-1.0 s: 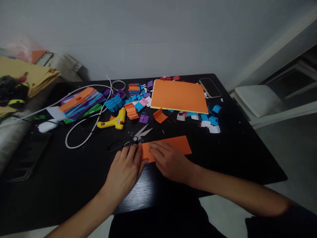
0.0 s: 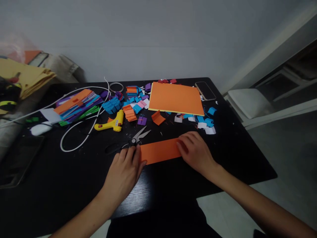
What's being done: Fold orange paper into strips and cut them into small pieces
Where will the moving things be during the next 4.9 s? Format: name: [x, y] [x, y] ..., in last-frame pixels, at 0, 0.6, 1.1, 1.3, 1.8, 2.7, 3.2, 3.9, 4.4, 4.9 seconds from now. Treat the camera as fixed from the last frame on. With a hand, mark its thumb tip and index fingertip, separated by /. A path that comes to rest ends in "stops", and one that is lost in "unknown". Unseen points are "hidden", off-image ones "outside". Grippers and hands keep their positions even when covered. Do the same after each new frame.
orange paper piece: [157, 151] [152, 153] [158, 151] [158, 151] [161, 161] [158, 162] [157, 162] [155, 162] [162, 160] [167, 161]
left hand: [144, 159]/[139, 145] [143, 159]/[140, 146] [144, 160]/[139, 145] [144, 159]/[139, 145] [155, 153]/[152, 160] [140, 157]/[133, 165] [129, 157]/[123, 168] [145, 169]/[150, 157] [145, 169]/[151, 157] [164, 166]/[168, 157]
right hand: [178, 142]/[176, 140] [152, 142]/[157, 147] [184, 135]/[190, 143] [184, 134]/[190, 142] [166, 151]/[170, 151] [166, 152]/[171, 152] [167, 152]/[171, 153] [159, 148]/[163, 152] [186, 140]/[191, 147] [170, 151]/[166, 152]

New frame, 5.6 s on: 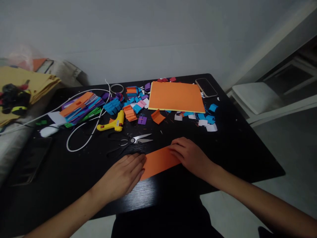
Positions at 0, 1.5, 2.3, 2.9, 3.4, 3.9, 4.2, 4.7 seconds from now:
orange paper piece: [158, 162] [164, 160] [162, 161] [161, 161] [162, 159] [162, 159] [162, 159] [151, 144]
left hand: [143, 171]/[150, 161] [142, 155]/[138, 160] [151, 150]/[144, 158] [137, 156]/[130, 167] [130, 155]/[129, 160] [139, 133]/[138, 138] [138, 137]/[142, 135] [133, 139]/[143, 133]
right hand: [172, 149]/[167, 150] [178, 141]/[182, 146] [166, 154]/[168, 152] [166, 155]/[169, 153] [170, 163]/[165, 152] [174, 167]/[166, 152] [173, 163]/[167, 151] [165, 142]/[162, 140]

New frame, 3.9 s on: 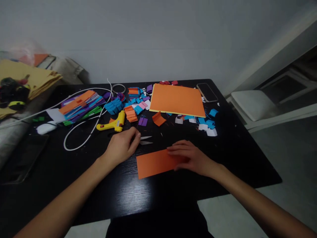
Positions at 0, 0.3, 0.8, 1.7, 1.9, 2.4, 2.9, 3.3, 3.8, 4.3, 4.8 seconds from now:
orange paper piece: [161, 162] [161, 162] [152, 146] [155, 143] [156, 146] [157, 145] [155, 138] [155, 135] [155, 130] [158, 145] [161, 166]
left hand: [139, 135]/[137, 139] [139, 138]/[143, 137] [134, 140]/[144, 135] [141, 150]/[144, 134] [141, 145]/[144, 134] [145, 139]/[141, 138] [142, 136]/[138, 129] [136, 131]/[132, 127] [138, 137]/[135, 129] [142, 146]/[146, 146] [140, 154]/[144, 156]
right hand: [173, 171]/[166, 155] [173, 166]/[166, 154] [165, 145]/[162, 142] [166, 143]/[164, 134] [167, 140]/[165, 134] [187, 125]/[169, 129] [171, 131]/[171, 128] [174, 128]/[176, 126] [173, 133]/[175, 126] [169, 142]/[166, 134] [164, 156]/[163, 160]

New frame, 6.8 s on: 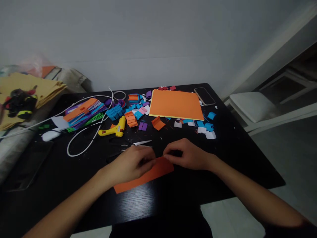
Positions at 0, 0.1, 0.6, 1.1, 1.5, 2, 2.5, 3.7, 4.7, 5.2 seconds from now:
orange paper piece: [150, 173] [150, 173] [148, 168] [159, 181] [156, 188] [161, 191] [160, 191] [162, 193] [171, 169] [170, 167]
black-handled scissors: [135, 144] [135, 144] [135, 144] [135, 144] [135, 144] [135, 144] [135, 144] [135, 144] [122, 148] [119, 145]
left hand: [155, 162]/[152, 165] [154, 162]/[151, 167] [150, 145]/[148, 152] [152, 152]/[153, 142] [153, 152]/[152, 151] [153, 155]/[152, 159] [154, 155]/[152, 160] [153, 149]/[154, 152] [122, 155]/[119, 147] [118, 151]/[118, 145]
right hand: [165, 158]/[164, 161] [168, 157]/[167, 160] [159, 150]/[163, 144] [157, 151]/[161, 149] [159, 155]/[158, 149] [156, 156]/[157, 156] [155, 156]/[156, 158] [157, 149]/[157, 152] [167, 137]/[165, 139] [171, 142]/[166, 136]

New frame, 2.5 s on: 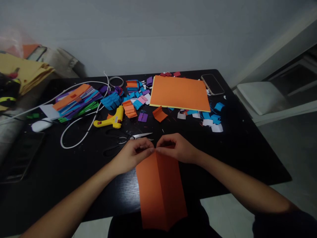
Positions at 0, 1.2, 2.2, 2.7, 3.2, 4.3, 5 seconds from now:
orange paper piece: [160, 186] [163, 188] [172, 163] [171, 161] [170, 162] stops
black-handled scissors: [132, 138] [132, 138] [120, 140] [117, 137] stops
left hand: [155, 149]/[152, 153] [154, 143]/[154, 145] [120, 148]/[117, 139] [116, 143]/[115, 137] [166, 153]/[166, 135] [163, 151]/[161, 133] [163, 151]/[158, 132]
right hand: [156, 150]/[157, 151] [158, 143]/[158, 145] [169, 130]/[167, 131] [173, 135]/[167, 128] [169, 145]/[162, 134] [170, 147]/[165, 133] [170, 145]/[167, 131]

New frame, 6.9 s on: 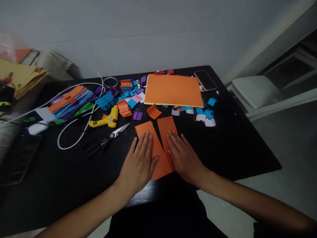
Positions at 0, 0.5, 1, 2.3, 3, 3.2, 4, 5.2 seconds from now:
orange paper piece: [159, 149] [160, 148] [158, 148] [148, 153] [158, 148] [156, 143] [148, 167] [138, 175]
left hand: [158, 157]/[154, 137] [160, 162]/[156, 141] [159, 163]/[154, 141] [150, 167]/[152, 150] [146, 164]/[156, 151] [146, 160]/[156, 147] [147, 143]/[156, 142] [157, 152]/[157, 162]
right hand: [170, 151]/[165, 134] [170, 151]/[165, 135] [170, 151]/[166, 133] [156, 134]/[150, 126] [157, 127]/[151, 127] [162, 121]/[152, 123] [152, 143]/[155, 136] [152, 152]/[150, 150]

